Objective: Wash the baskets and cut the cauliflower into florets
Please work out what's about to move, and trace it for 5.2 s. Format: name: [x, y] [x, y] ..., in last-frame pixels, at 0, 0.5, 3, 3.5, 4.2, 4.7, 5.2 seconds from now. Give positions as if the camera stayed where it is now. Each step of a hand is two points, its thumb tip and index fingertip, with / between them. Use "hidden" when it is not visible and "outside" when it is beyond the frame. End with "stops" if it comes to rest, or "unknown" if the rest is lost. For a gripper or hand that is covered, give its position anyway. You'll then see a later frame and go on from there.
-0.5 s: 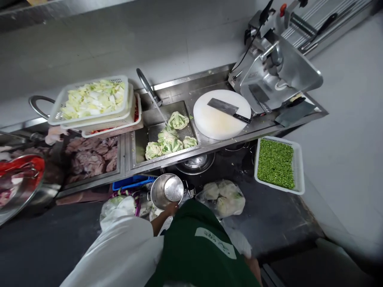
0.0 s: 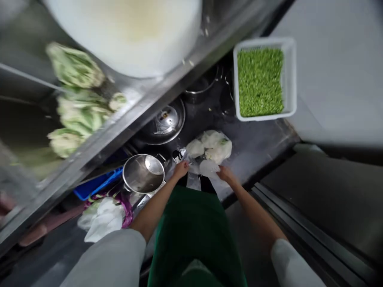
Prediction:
pale cauliflower head: hidden [215, 153] [222, 150] [206, 161] outside outside outside
white foam net sleeve: hidden [214, 154] [229, 155] [212, 165] outside outside outside
left hand: [187, 167]/[189, 165] [201, 163]/[203, 159] [201, 152]/[197, 151] unknown
right hand: [218, 172]/[217, 168] [202, 163]/[203, 160] [235, 165]/[235, 164] [221, 203]/[212, 191] outside unknown

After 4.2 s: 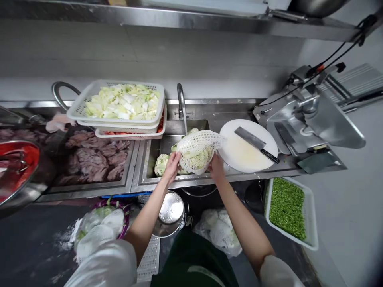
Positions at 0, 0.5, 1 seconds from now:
pale cauliflower head: [196, 155] [189, 140] [195, 143]
white foam net sleeve: [200, 148] [190, 135] [191, 140]
left hand: [183, 152]/[181, 152] [177, 138]/[172, 144] [180, 131]/[176, 134]

